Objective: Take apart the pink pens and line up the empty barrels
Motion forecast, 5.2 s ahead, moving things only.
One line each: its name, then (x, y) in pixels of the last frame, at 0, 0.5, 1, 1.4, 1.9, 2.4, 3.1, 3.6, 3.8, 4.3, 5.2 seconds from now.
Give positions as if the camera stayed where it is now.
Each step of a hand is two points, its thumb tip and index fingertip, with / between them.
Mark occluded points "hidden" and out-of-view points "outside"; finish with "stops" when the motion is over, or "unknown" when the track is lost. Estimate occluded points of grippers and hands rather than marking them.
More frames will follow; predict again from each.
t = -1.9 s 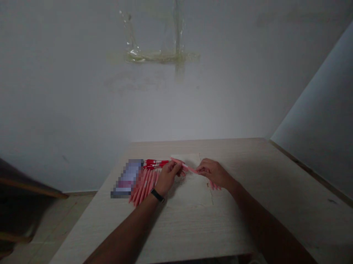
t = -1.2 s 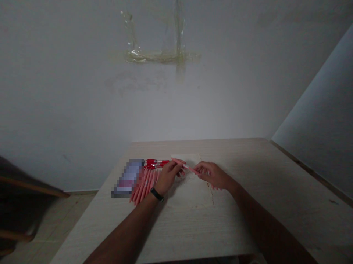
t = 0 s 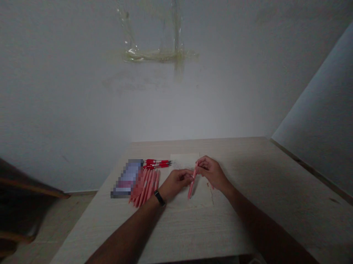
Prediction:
pink pen: (192, 182) (222, 173) (221, 175) (221, 175) (220, 175) (220, 175) (223, 185) stops
left hand: (194, 180)/(197, 176) (194, 180)/(196, 173) (193, 180)/(195, 173) (193, 181)/(195, 173) (192, 182)/(195, 174) (193, 182)/(195, 174) (192, 182)/(195, 174) (192, 182)/(195, 174) (192, 181)/(195, 174) (164, 171)/(163, 168) (165, 174)/(162, 168)
right hand: (196, 168)/(198, 166) (218, 159)/(216, 158) (217, 163)/(216, 161) (218, 167)/(216, 164) (217, 166)/(216, 164) (217, 165)/(216, 164) (204, 170)/(206, 174) (204, 175)/(205, 177) (203, 174)/(205, 177) (204, 168)/(204, 171) (203, 169)/(204, 173)

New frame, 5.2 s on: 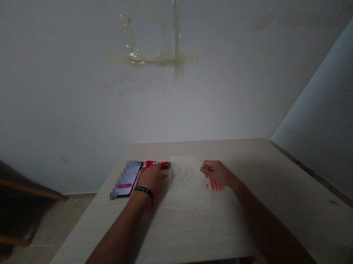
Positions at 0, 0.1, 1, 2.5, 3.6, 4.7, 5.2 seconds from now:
left hand: (165, 175)/(162, 169) (167, 175)/(163, 169) (165, 175)/(166, 174) (183, 190)/(186, 175) (188, 176)/(185, 183) (187, 175)/(188, 176) (187, 175)/(187, 175)
right hand: (203, 170)/(204, 174) (202, 171)/(204, 174) (203, 171)/(203, 175) (200, 173)/(202, 177) (195, 173)/(198, 178) (197, 171)/(198, 178) (196, 174)/(195, 174)

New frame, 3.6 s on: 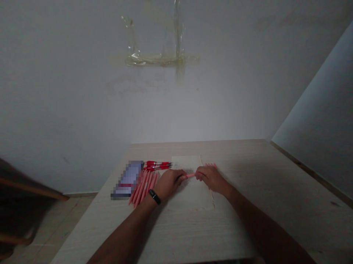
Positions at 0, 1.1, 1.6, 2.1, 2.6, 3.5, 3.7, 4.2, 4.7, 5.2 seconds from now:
pink pen barrel: (188, 177) (189, 175) (188, 175) (187, 175) (188, 176) (186, 175) (185, 174) (181, 170) (180, 171) (181, 175)
left hand: (188, 176)/(185, 183) (187, 175)/(188, 177) (187, 176)/(187, 176) (187, 176)/(188, 176) (187, 178)/(188, 175) (186, 177)/(189, 176) (184, 176)/(188, 175) (182, 171)/(181, 169) (182, 175)/(182, 170) (183, 176)/(184, 172)
right hand: (195, 173)/(199, 179) (197, 172)/(198, 179) (196, 175)/(196, 175) (196, 178)/(195, 173) (195, 178)/(195, 175) (196, 180)/(190, 176) (197, 180)/(191, 177) (201, 175)/(196, 172) stops

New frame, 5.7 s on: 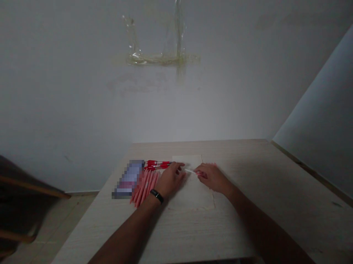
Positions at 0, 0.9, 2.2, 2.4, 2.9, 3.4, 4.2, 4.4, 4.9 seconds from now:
pink pen barrel: (180, 170) (186, 179) (181, 177) stops
left hand: (184, 173)/(185, 166) (189, 182)/(193, 180) (183, 176)/(183, 176) stops
right hand: (200, 176)/(195, 175) (196, 177)/(194, 177) (198, 173)/(198, 172) (198, 174)/(196, 173) (201, 173)/(197, 171) (198, 172)/(198, 172) (199, 176)/(199, 176) (203, 174)/(203, 175) (203, 176)/(203, 178)

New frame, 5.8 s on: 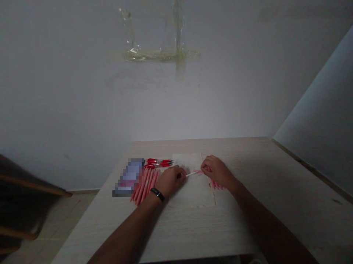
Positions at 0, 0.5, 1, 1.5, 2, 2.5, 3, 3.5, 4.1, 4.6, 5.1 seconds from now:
pink pen barrel: (183, 177) (185, 178) (186, 178) (183, 176) (183, 175) (184, 173) (188, 176) (187, 172) stops
left hand: (183, 177)/(186, 177) (186, 180)/(189, 180) (188, 182)/(191, 181) (182, 173)/(180, 172) (185, 174)/(182, 176) (187, 173)/(184, 174) (193, 179)/(191, 177) (188, 172)/(187, 172) (189, 172)/(188, 170) (187, 171)/(188, 169) (187, 173)/(189, 172)
right hand: (203, 169)/(203, 171) (196, 179)/(196, 177) (194, 182)/(194, 182) (202, 175)/(201, 176) (202, 180)/(199, 179) (200, 174)/(201, 176) (192, 176)/(194, 175) (196, 168)/(198, 166) (194, 171)/(196, 170) (193, 176)/(195, 172) (194, 174)/(194, 171)

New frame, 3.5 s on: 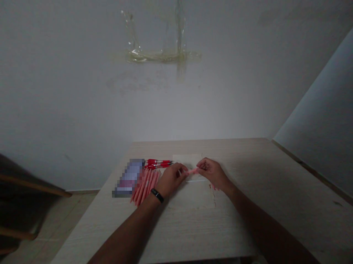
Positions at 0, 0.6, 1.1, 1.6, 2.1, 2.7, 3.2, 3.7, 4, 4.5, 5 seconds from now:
right hand: (197, 169)/(198, 167) (194, 172)/(196, 171) (193, 177)/(195, 173) (194, 175)/(195, 172) (196, 172)/(198, 173) (195, 178)/(196, 177) (195, 171)/(195, 170) (193, 174)/(192, 174) (193, 175)/(194, 174) (193, 176)/(193, 174) (194, 173)/(195, 172)

